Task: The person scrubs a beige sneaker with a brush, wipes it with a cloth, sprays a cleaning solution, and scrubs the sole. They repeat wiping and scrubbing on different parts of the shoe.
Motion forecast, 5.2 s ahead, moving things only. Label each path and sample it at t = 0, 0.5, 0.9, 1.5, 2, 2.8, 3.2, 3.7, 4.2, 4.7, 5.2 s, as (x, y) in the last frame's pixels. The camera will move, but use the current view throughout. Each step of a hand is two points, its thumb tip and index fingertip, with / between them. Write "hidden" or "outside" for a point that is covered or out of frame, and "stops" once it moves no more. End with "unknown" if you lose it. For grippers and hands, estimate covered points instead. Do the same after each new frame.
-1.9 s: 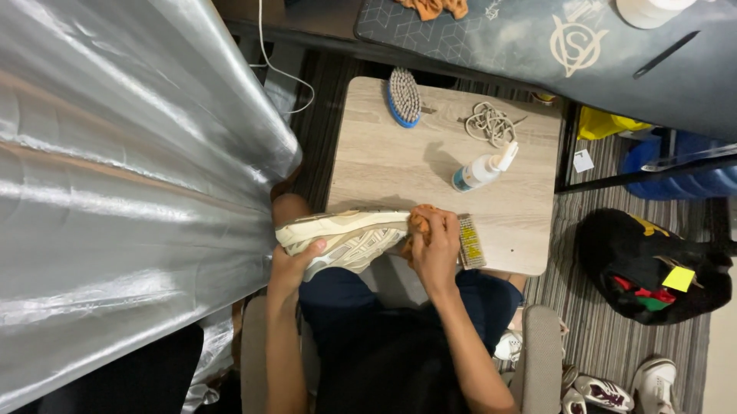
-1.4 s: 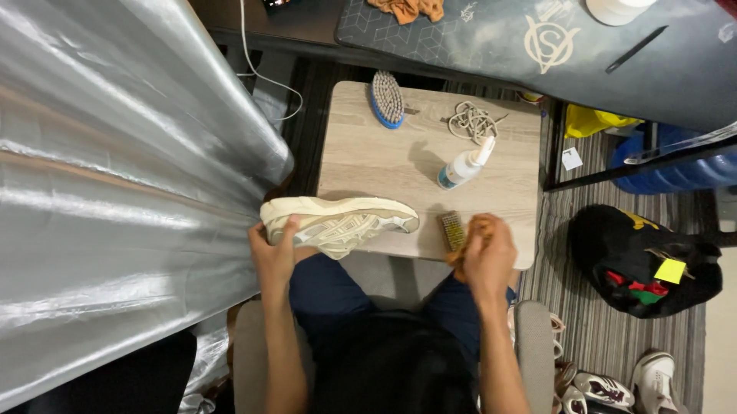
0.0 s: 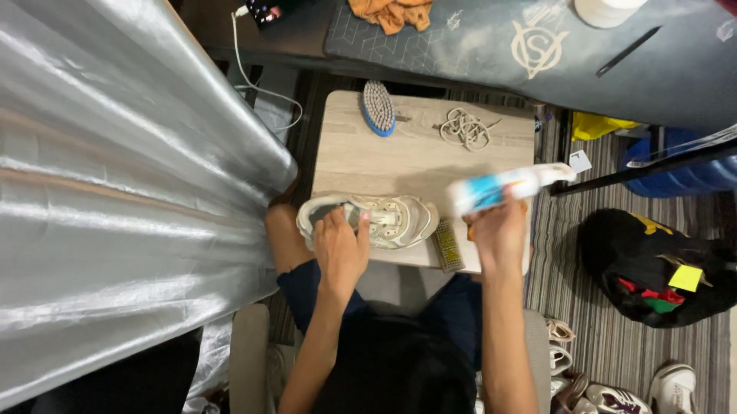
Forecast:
beige sneaker: (371, 221) (369, 225) (368, 227) (352, 219) (342, 220) (335, 222) (332, 224) (332, 225) (334, 224) (338, 223) (343, 229)
orange cloth: (484, 219) (484, 219) (484, 219) (484, 219) (484, 219) (484, 219) (514, 208) (513, 203) (521, 203) (519, 203) (515, 200)
white spray bottle with blue label: (507, 187) (476, 245) (472, 256) (567, 276) (534, 281) (482, 253) (483, 251) (481, 241) (484, 227) stops
left hand: (366, 214)/(343, 212) (361, 204)/(337, 212) (367, 205)/(349, 219) (323, 213)/(332, 204) (305, 220)/(326, 201) (298, 217)/(310, 202) (295, 219)/(306, 203) (296, 220)/(307, 203) (296, 221)/(308, 206) (303, 217)/(314, 205) (309, 216)/(317, 214)
right hand: (515, 182)/(496, 184) (469, 268)/(456, 230) (469, 267)/(459, 239) (573, 295)/(550, 251) (504, 295)/(519, 251) (492, 243)/(467, 238) (476, 247)/(472, 241) (486, 232)/(471, 236) (495, 212)/(476, 214) (500, 215)/(477, 219) (490, 215)/(481, 219)

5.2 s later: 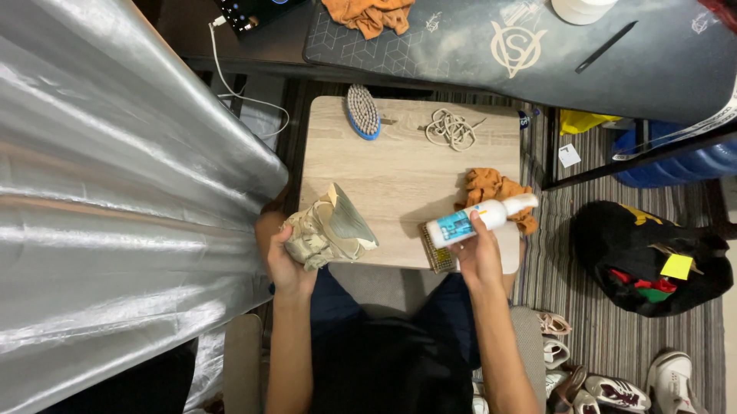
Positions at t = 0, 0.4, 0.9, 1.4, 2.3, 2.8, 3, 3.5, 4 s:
beige sneaker: (327, 230) (326, 229) (324, 226) (326, 226) (348, 188) stops
orange cloth: (497, 194) (499, 195) (467, 193) (455, 190) stops
white spray bottle with blue label: (474, 221) (473, 211) (474, 221) (454, 256) (427, 266) (424, 257) (420, 255) stops
left hand: (291, 219)/(300, 217) (289, 224)/(302, 211) (288, 221)/(300, 209) (288, 220)/(301, 204) (303, 186)/(319, 181) stops
right hand: (476, 211)/(469, 215) (489, 195)/(469, 204) (500, 208)/(471, 199) (446, 262)/(444, 227) (407, 261)/(415, 214) (405, 247)/(411, 206) (398, 247)/(403, 208) (395, 240)/(397, 207) (395, 242)/(398, 214)

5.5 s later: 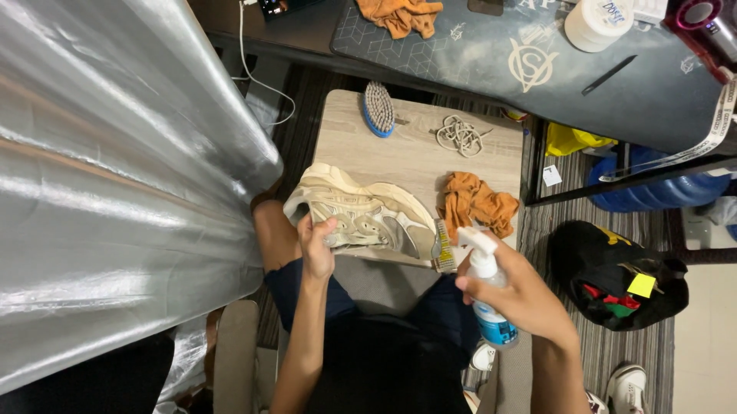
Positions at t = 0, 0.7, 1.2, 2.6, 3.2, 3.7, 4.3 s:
beige sneaker: (363, 213) (370, 205) (360, 192) (369, 242) (362, 256) stops
white spray bottle with blue label: (489, 292) (488, 170) (451, 162) (443, 156) stops
wooden brush with yellow bristles: (444, 246) (444, 246) (444, 246) (443, 196) (413, 220) (397, 182) (386, 183)
left hand: (336, 215)/(334, 206) (333, 200)/(349, 190) (325, 190)/(345, 182) (337, 223)/(339, 240) (346, 237)/(351, 248) stops
right hand: (459, 284)/(453, 249) (490, 150)/(494, 145) (434, 156)/(458, 141) (424, 211)/(442, 187) (393, 242)/(409, 224) (382, 200)/(396, 180) (383, 200)/(389, 185)

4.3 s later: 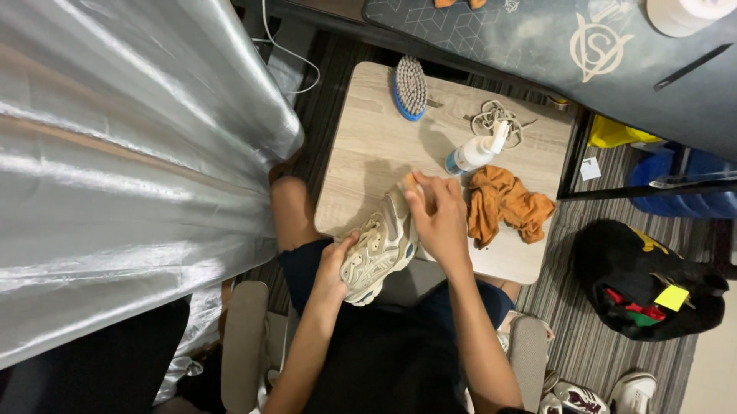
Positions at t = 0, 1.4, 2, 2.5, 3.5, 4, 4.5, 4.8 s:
beige sneaker: (379, 247) (376, 246) (374, 237) (378, 238) (374, 231) (374, 231) (369, 231) (365, 231)
orange cloth: (506, 204) (506, 204) (506, 204) (506, 204) (506, 204) (506, 204) (506, 204) (534, 205)
wooden brush with yellow bristles: (415, 193) (422, 243) (433, 227) (440, 202) (438, 189) (429, 191) (435, 223) (448, 233)
left hand: (365, 229)/(363, 235) (360, 229)/(366, 236) (375, 252)/(367, 220) (374, 247)/(358, 226) (376, 210)/(346, 214) (375, 210)/(341, 212) (362, 214)/(332, 213) (361, 214)/(333, 213)
right hand: (407, 194)/(416, 177) (411, 248)/(426, 231) (424, 229)/(439, 211) (432, 203)/(448, 186) (426, 178)/(432, 171) (416, 182)/(425, 177) (446, 206)/(437, 204) (478, 213)/(475, 206)

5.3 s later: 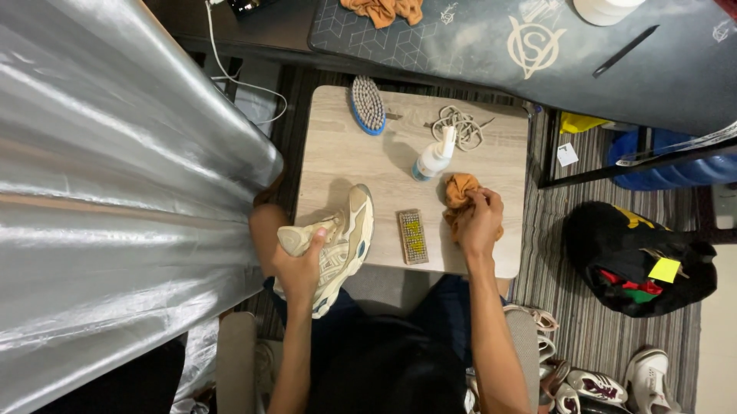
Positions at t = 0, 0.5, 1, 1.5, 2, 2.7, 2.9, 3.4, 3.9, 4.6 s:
beige sneaker: (335, 247) (338, 248) (339, 251) (340, 250) (340, 250) (338, 247) (344, 240) (347, 241) (376, 258) (375, 274)
wooden brush with yellow bristles: (412, 236) (412, 236) (412, 236) (412, 236) (412, 236) (412, 236) (412, 236) (436, 255) (449, 218) (453, 218)
left hand: (331, 231)/(304, 231) (333, 231)/(306, 231) (334, 232)/(304, 230) (335, 233)/(304, 230) (337, 233)/(305, 231) (335, 236)/(307, 233) (337, 231)/(309, 227) (339, 233)/(313, 226) (358, 260)/(344, 254) (349, 269)/(338, 265)
right hand: (471, 211)/(471, 194) (491, 203)/(480, 196) (509, 201)/(509, 197) (507, 205)/(504, 204) (509, 220)/(502, 212) (485, 217)/(490, 210) (399, 269)/(444, 233) (428, 255)/(467, 237) (437, 211)/(457, 186) (440, 217)/(448, 190)

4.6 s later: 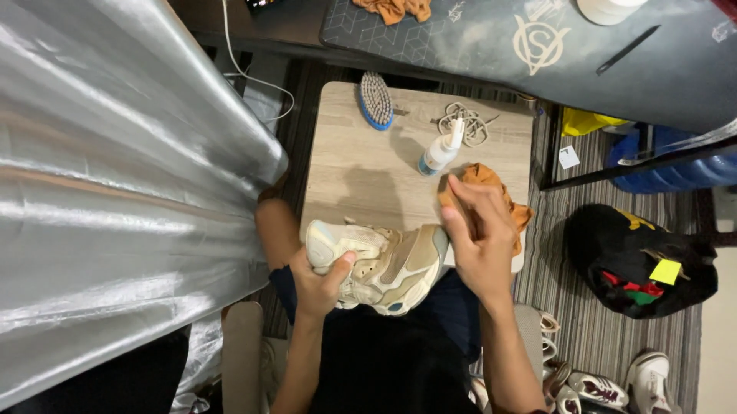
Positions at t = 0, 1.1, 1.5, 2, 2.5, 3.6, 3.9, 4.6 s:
beige sneaker: (378, 266) (395, 235) (380, 232) (376, 240) (371, 232) stops
wooden brush with yellow bristles: (457, 207) (466, 206) (442, 239) (424, 249) (419, 287) (424, 234) (421, 279) (428, 271)
left hand: (352, 260)/(342, 257) (406, 281)/(399, 197) (414, 272)/(386, 207) (408, 271)/(388, 229) (377, 251)/(383, 213) (407, 273)/(391, 216) (406, 272)/(389, 209) (394, 281)/(395, 217)
right hand: (444, 206)/(452, 180) (495, 201)/(497, 175) (436, 239)/(444, 202) (414, 259)/(417, 224) (409, 300)/(419, 255) (417, 241)/(415, 205) (417, 297)/(403, 269) (427, 296)/(414, 274)

